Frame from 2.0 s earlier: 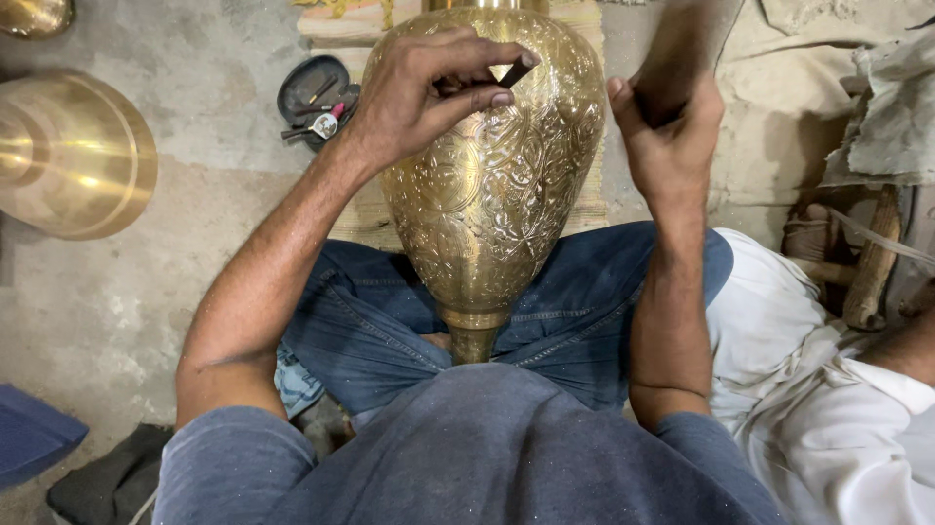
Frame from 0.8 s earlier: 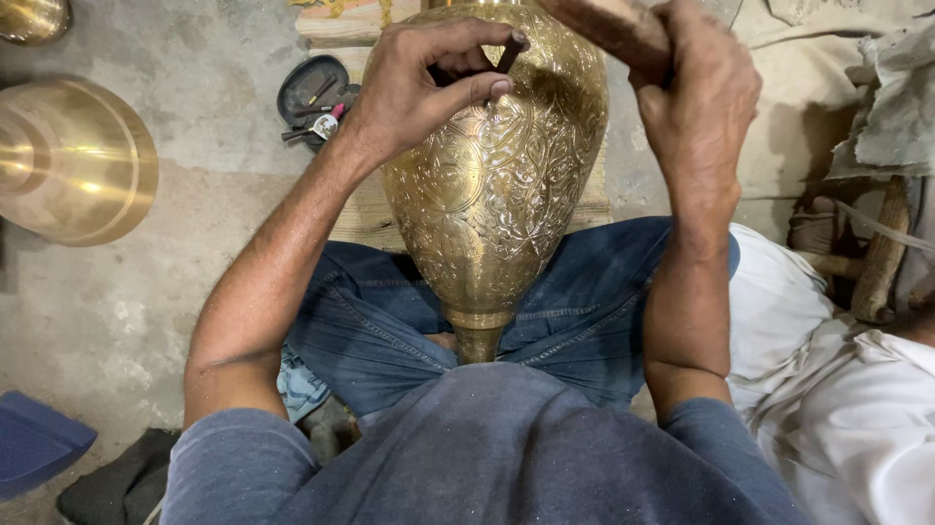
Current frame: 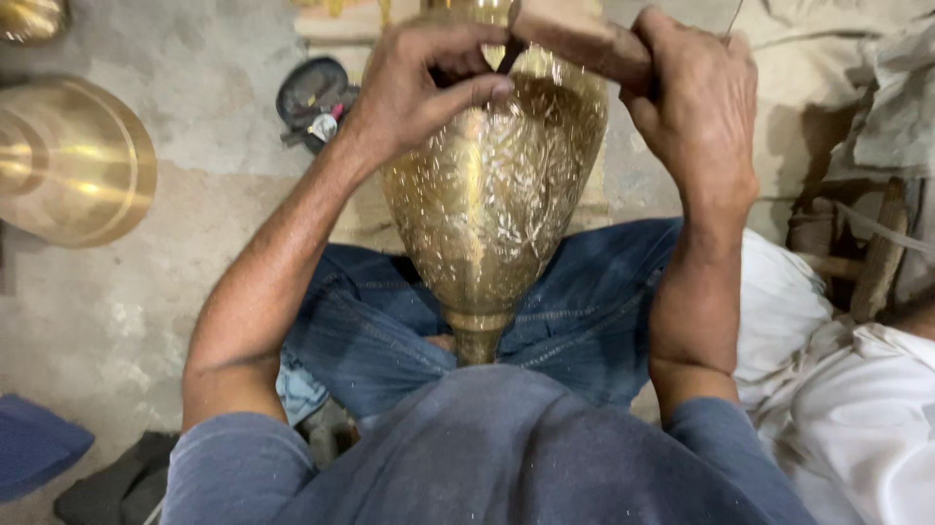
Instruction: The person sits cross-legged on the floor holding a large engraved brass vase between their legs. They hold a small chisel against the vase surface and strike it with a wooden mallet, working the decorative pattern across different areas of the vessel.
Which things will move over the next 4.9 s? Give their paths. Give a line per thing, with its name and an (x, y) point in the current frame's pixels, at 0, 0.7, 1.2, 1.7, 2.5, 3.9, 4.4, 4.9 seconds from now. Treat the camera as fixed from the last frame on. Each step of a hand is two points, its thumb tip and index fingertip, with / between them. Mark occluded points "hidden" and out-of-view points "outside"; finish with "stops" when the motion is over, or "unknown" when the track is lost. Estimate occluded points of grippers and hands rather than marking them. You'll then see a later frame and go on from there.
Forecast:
wooden mallet: (592, 44) (657, 33) (599, 55) (637, 33) (589, 45) (678, 33) (693, 31) (665, 35)
right hand: (633, 66)/(645, 53) (639, 73)/(641, 37) (643, 77)/(654, 42) (630, 77)/(646, 52) (639, 64)/(649, 32) (631, 56)/(653, 34) (633, 36)/(670, 6) (632, 70)/(641, 44)

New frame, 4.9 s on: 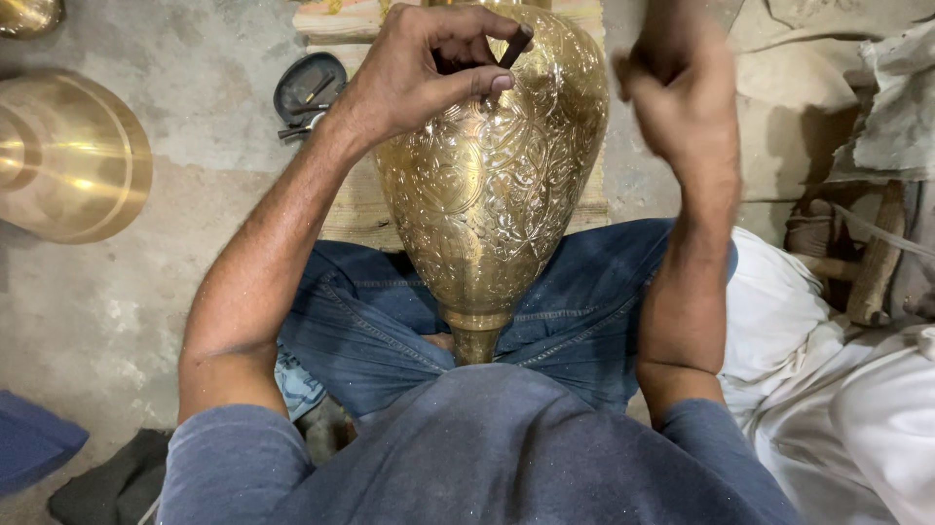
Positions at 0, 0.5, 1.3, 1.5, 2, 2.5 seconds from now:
wooden mallet: (668, 35) (687, 37) (603, 44) (598, 53) (674, 41) (687, 33)
right hand: (634, 69)/(643, 44) (631, 47)/(654, 28) (650, 78)/(649, 61) (642, 91)/(641, 55) (629, 64)/(642, 48) (644, 47)/(662, 38)

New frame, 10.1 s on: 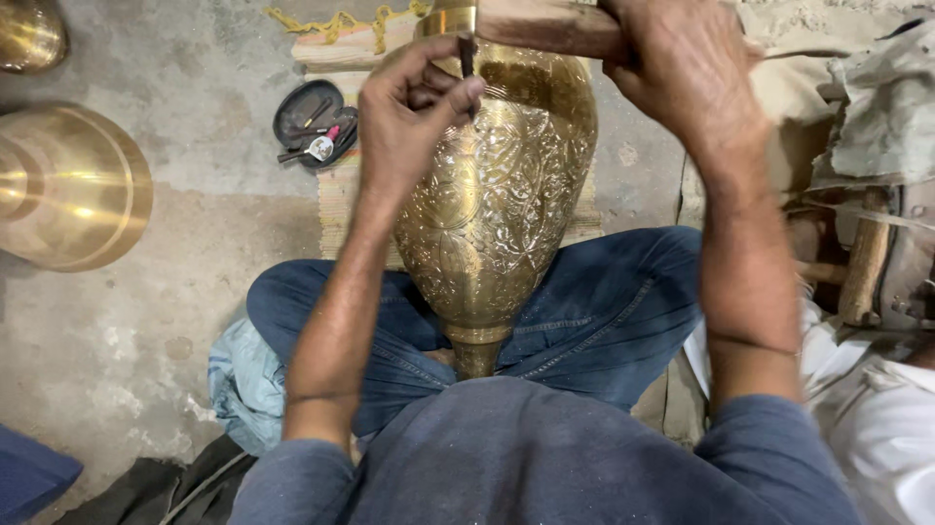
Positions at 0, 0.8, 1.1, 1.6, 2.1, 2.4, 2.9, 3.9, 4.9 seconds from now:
small dark metal chisel: (467, 66) (501, 55) (502, 55) (501, 62) (502, 56) stops
wooden mallet: (562, 29) (648, 22) (634, 24) (638, 26) (644, 21) (635, 47) (576, 36) (577, 33) (583, 27)
left hand: (475, 77)/(460, 39) (498, 81)/(503, 39) (497, 78)/(502, 40) (499, 85)/(503, 43) (498, 78)/(500, 37) stops
right hand: (611, 47)/outside (622, 20)/(645, 15) (595, 25)/(609, 6) (596, 37)/(611, 34) (609, 26)/(615, 7) (588, 32)/(602, 42) (588, 49)/(605, 21) (600, 46)/(599, 11) (605, 48)/(616, 22)

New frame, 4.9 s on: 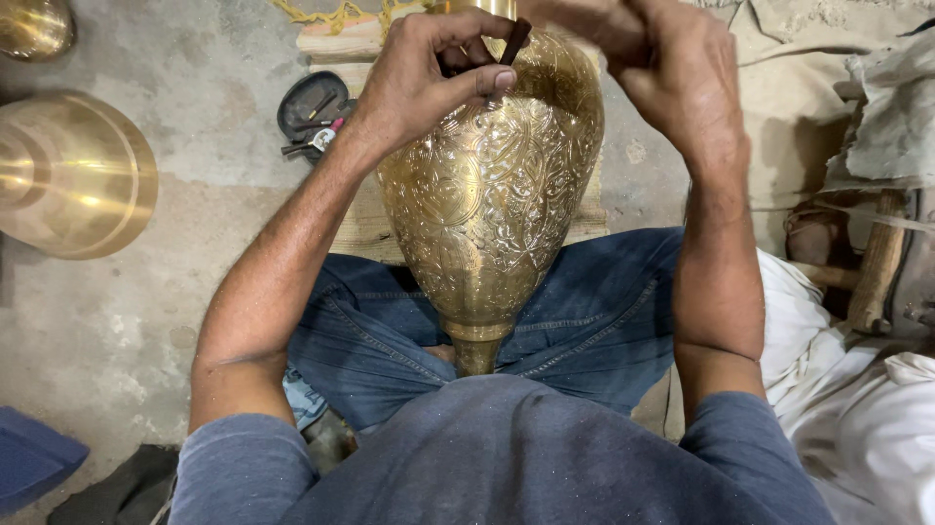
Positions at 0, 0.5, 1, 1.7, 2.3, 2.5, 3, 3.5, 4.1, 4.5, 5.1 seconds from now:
small dark metal chisel: (513, 48) (512, 49) (509, 49) (498, 39) (528, 89) stops
wooden mallet: (592, 20) (620, 24) (637, 24) (610, 28) (586, 79) (598, 74) (675, 73) (655, 77) (655, 75) (619, 60) (592, 69)
left hand: (507, 74)/(514, 30) (506, 74)/(512, 30) (505, 74)/(510, 30) (501, 68)/(499, 24) (519, 107)/(531, 69) (516, 111)/(527, 70) (518, 120)/(530, 78) (520, 114)/(534, 69) (521, 118)/(526, 77) (520, 111)/(533, 66) (522, 112)/(527, 71)
right hand: (614, 42)/(626, 16) (606, 41)/(631, 23) (607, 50)/(625, 12) (618, 62)/(632, 31) (599, 121)/(618, 91) (614, 107)/(626, 75) (621, 85)/(643, 65) (632, 97)/(644, 77) (627, 96)/(645, 64) (635, 94)/(647, 52) (631, 97)/(641, 74)

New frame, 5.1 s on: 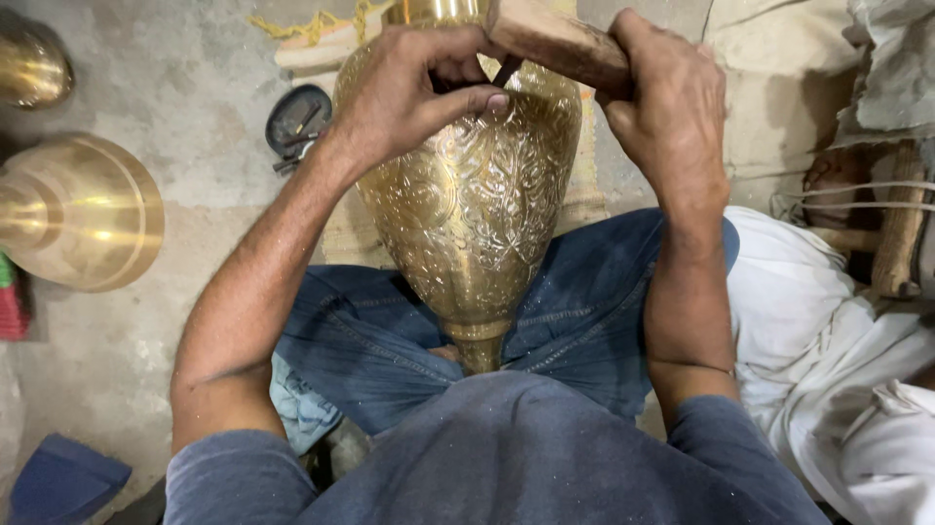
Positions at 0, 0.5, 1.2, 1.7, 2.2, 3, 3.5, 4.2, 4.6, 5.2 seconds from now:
small dark metal chisel: (504, 74) (503, 67) (502, 68) (504, 68) (500, 68) (501, 60) (499, 56) stops
wooden mallet: (570, 48) (583, 34) (627, 37) (614, 45) (572, 45) (626, 27) (607, 32) (563, 33) (615, 28) (621, 25)
left hand: (499, 102)/(499, 59) (500, 96)/(506, 48) (496, 97)/(495, 55) (499, 95)/(503, 51) (496, 89)/(500, 46) (496, 88)/(497, 46) (492, 79)/(496, 36) stops
right hand: (614, 71)/(621, 47) (620, 75)/(622, 40) (598, 70)/(614, 49) (613, 74)/(623, 48) (611, 71)/(620, 47) (595, 61)/(611, 43) (597, 65)/(609, 42) (606, 55)/(611, 40) (601, 55)/(603, 38) (603, 49)/(616, 40)

